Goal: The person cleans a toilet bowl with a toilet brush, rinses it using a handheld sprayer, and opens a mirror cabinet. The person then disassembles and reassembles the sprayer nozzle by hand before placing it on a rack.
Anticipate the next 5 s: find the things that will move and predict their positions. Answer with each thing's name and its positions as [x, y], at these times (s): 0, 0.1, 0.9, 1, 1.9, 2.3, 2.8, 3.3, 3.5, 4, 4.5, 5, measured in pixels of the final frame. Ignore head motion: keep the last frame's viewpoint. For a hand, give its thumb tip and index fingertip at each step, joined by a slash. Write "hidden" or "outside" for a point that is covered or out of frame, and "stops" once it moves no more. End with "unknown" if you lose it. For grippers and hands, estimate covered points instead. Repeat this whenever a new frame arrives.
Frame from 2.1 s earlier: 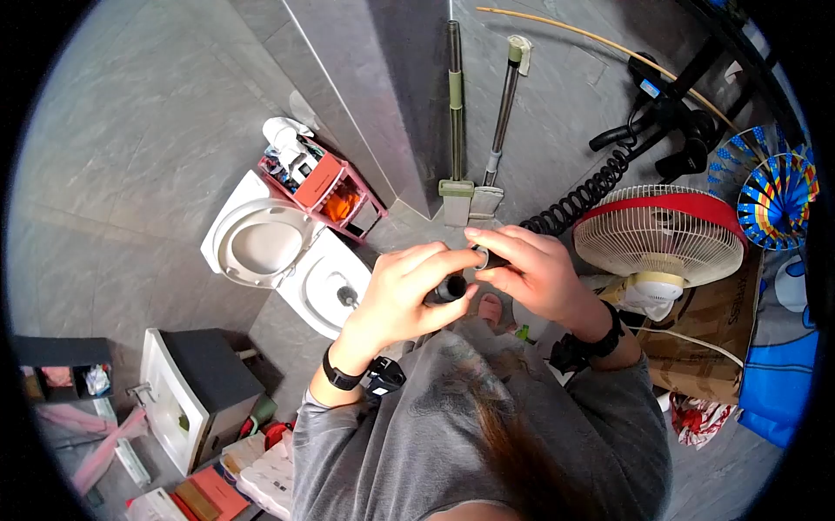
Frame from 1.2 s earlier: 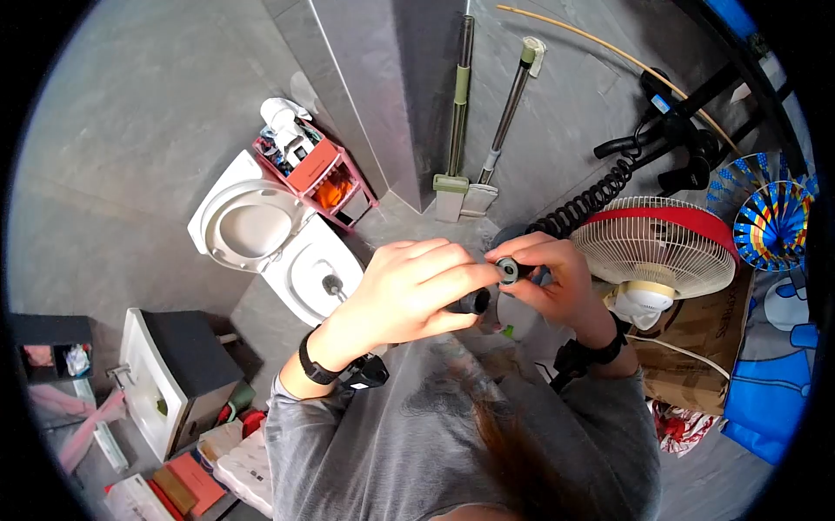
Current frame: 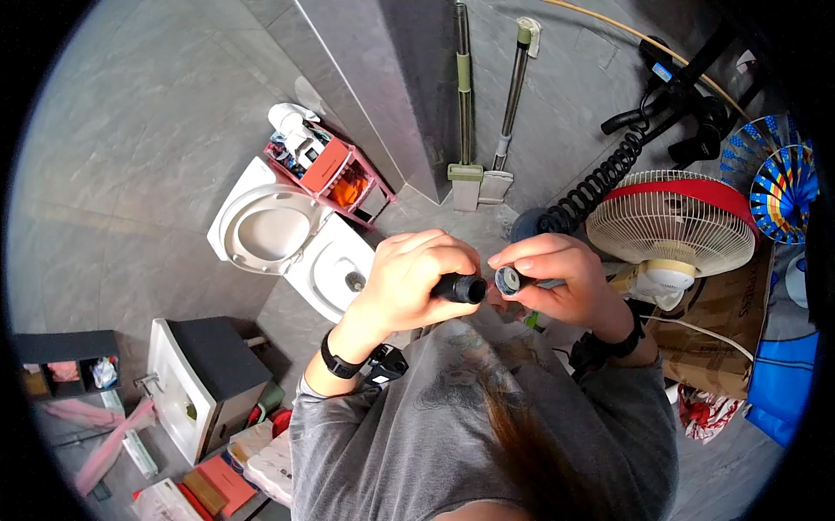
black handheld sprayer head: [451, 288] [457, 283] [473, 268] [473, 268] [456, 254] [461, 250] [460, 243] [445, 208] [413, 189] [412, 209] [398, 207] [396, 208]
black coiled hose: [594, 190] [594, 191] [599, 193] [599, 194] [603, 194] [605, 191] [597, 188] [602, 181] [606, 174] [599, 177] stops
left hand: [481, 287]/[466, 264] [481, 293]/[472, 261] [462, 278]/[460, 251] [460, 278]/[459, 253] [461, 259]/[457, 233] [461, 252]/[454, 229] [452, 248]/[444, 227] [430, 216]/[427, 189] [365, 193]/[370, 188] [405, 195]/[395, 175] [391, 193]/[379, 168] [387, 193]/[377, 172]
right hand: [507, 284]/[516, 261] [506, 284]/[515, 259] [503, 276]/[508, 252] [501, 277]/[506, 254] [487, 263]/[490, 234] [489, 250]/[495, 229] [484, 245]/[487, 222] [472, 220]/[486, 204] [482, 208]/[496, 186] [473, 218]/[485, 206] [465, 216]/[471, 195] [461, 221]/[470, 194]

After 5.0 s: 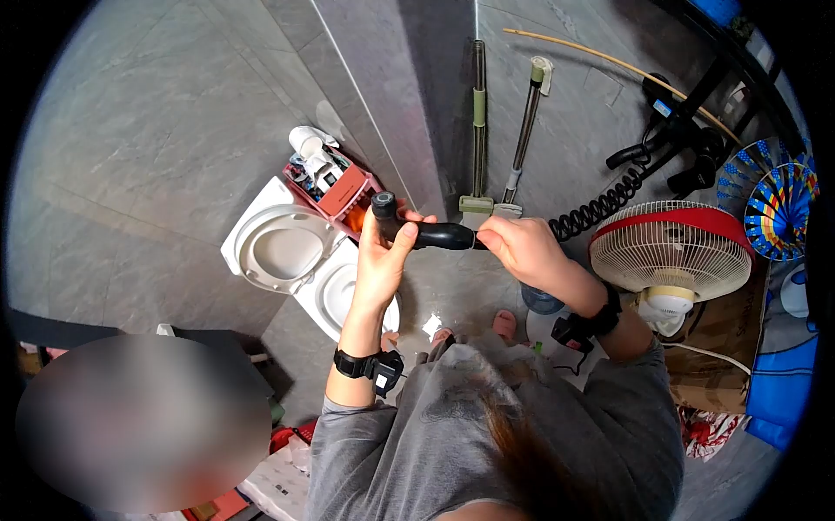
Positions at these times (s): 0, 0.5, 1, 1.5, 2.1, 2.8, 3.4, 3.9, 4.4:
black handheld sprayer head: [420, 233] [414, 233] [423, 235] [457, 263] [407, 195] [404, 207] [415, 218] [428, 222] [428, 227]
black coiled hose: [598, 208] [593, 206] [585, 209] [605, 212] [580, 203] [584, 214] [583, 213] [595, 209] [591, 206]
small gray washer: hidden hidden hidden hidden hidden hidden [488, 246] [508, 246] [511, 242]
left hand: [413, 219]/[404, 200] [405, 216]/[397, 202] [422, 221]/[412, 208] [462, 270]/[463, 248] [428, 165]/[436, 185] [401, 191]/[426, 194] [379, 186]/[406, 194] stops
right hand: [477, 248]/[486, 224] [470, 246]/[480, 222] [468, 257]/[478, 238] [473, 307]/[492, 302] [448, 217]/[451, 207] [447, 244]/[457, 232] [495, 256]/[481, 234] [511, 259]/[487, 230] [497, 251]/[493, 207]

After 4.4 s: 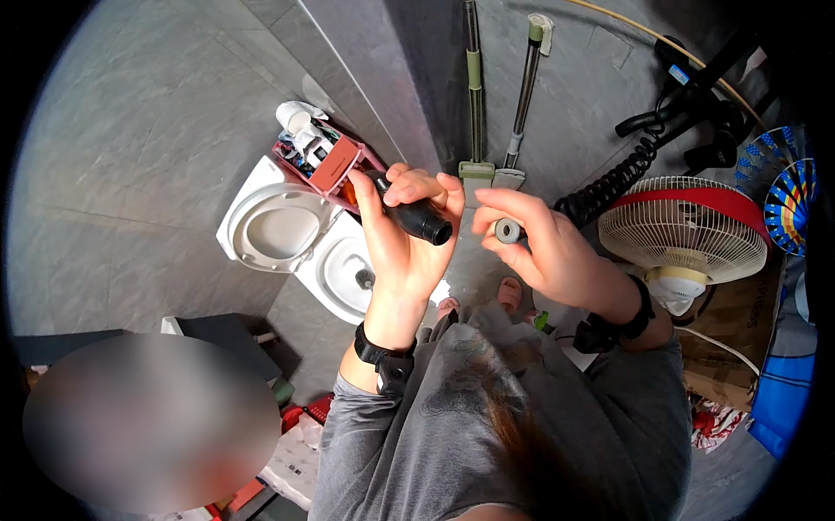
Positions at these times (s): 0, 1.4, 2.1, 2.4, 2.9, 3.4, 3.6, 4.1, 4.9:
black handheld sprayer head: [408, 214] [428, 232] [422, 227] [419, 224] [420, 228] [422, 224] [423, 217] [423, 206] [394, 207]
black coiled hose: [603, 189] [620, 182] [622, 177] [620, 177] [620, 179] [622, 181] [623, 181] [625, 182] [617, 181]
small gray washer: [506, 231] [512, 226] [507, 233] [504, 231] [511, 231] [514, 237] [515, 232] [497, 220] [487, 218]
left hand: [346, 170]/[387, 179] [515, 241]/[498, 209] [503, 241]/[491, 214] [500, 238]/[488, 211] [504, 240]/[495, 217] [506, 239]/[497, 229] [504, 236]/[496, 220] [381, 159]/[417, 168] [394, 182]/[416, 196]
right hand: [490, 239]/[482, 190] [514, 250]/[518, 199] [522, 245]/[533, 194] [517, 253]/[539, 210] [507, 256]/[519, 212] [508, 257]/[524, 217] [510, 252]/[528, 214] [504, 237]/[519, 204] [485, 238]/[494, 202]

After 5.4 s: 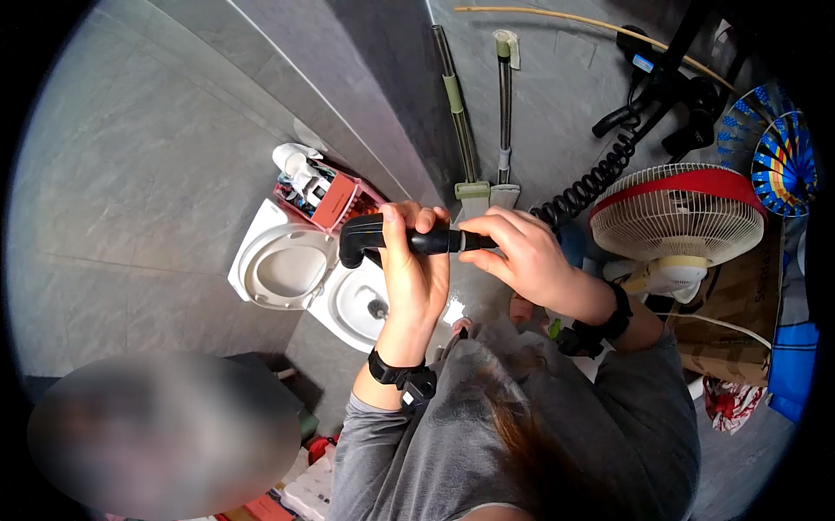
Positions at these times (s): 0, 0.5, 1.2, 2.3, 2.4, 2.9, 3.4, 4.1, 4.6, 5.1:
black handheld sprayer head: [389, 236] [441, 236] [416, 280] [519, 210] [523, 208] [467, 276] [460, 279] [447, 232] [417, 229] [475, 210]
black coiled hose: [588, 186] [594, 181] [613, 185] stops
left hand: [377, 206]/[397, 217] [427, 208]/[452, 201] [422, 266]/[424, 267] [533, 222]/[533, 216] [540, 219]/[541, 209] [472, 271]/[473, 277] [456, 270]/[464, 275] [446, 223]/[462, 226] [414, 220]/[438, 219] [470, 196]/[497, 198]
right hand: [467, 256]/[470, 222] [477, 236]/[484, 206] [531, 234]/[529, 220] [531, 234]/[529, 226] [548, 237]/[550, 232] [526, 301]/[531, 299] [526, 295]/[530, 293] [477, 261]/[475, 272] [460, 262]/[461, 261] [528, 236]/[507, 256]

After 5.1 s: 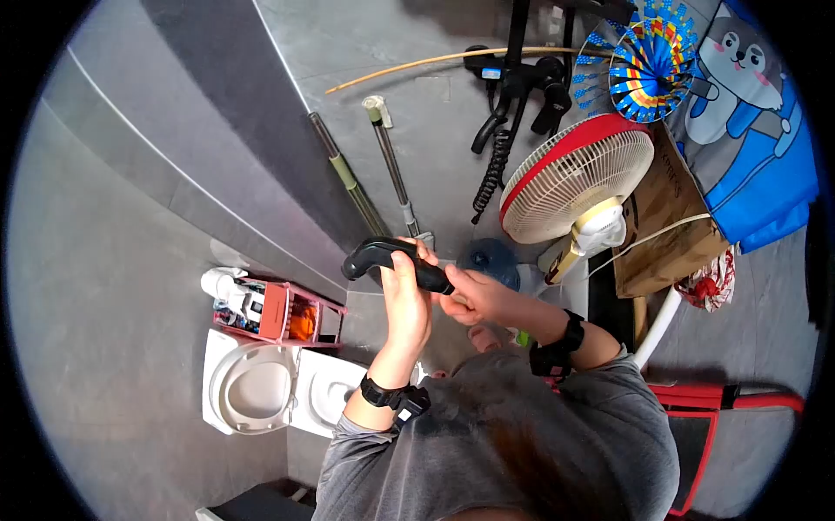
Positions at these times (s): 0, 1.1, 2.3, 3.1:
black handheld sprayer head: [398, 258] outside hidden hidden
black coiled hose: [494, 169] [494, 169] [494, 169] [470, 193]
left hand: [390, 248]/[411, 242] [542, 17]/[531, 7] [446, 158]/[450, 168] [431, 217]/[430, 212]
right hand: [450, 260]/[442, 286] outside [604, 97]/[594, 87] [523, 133]/[524, 133]

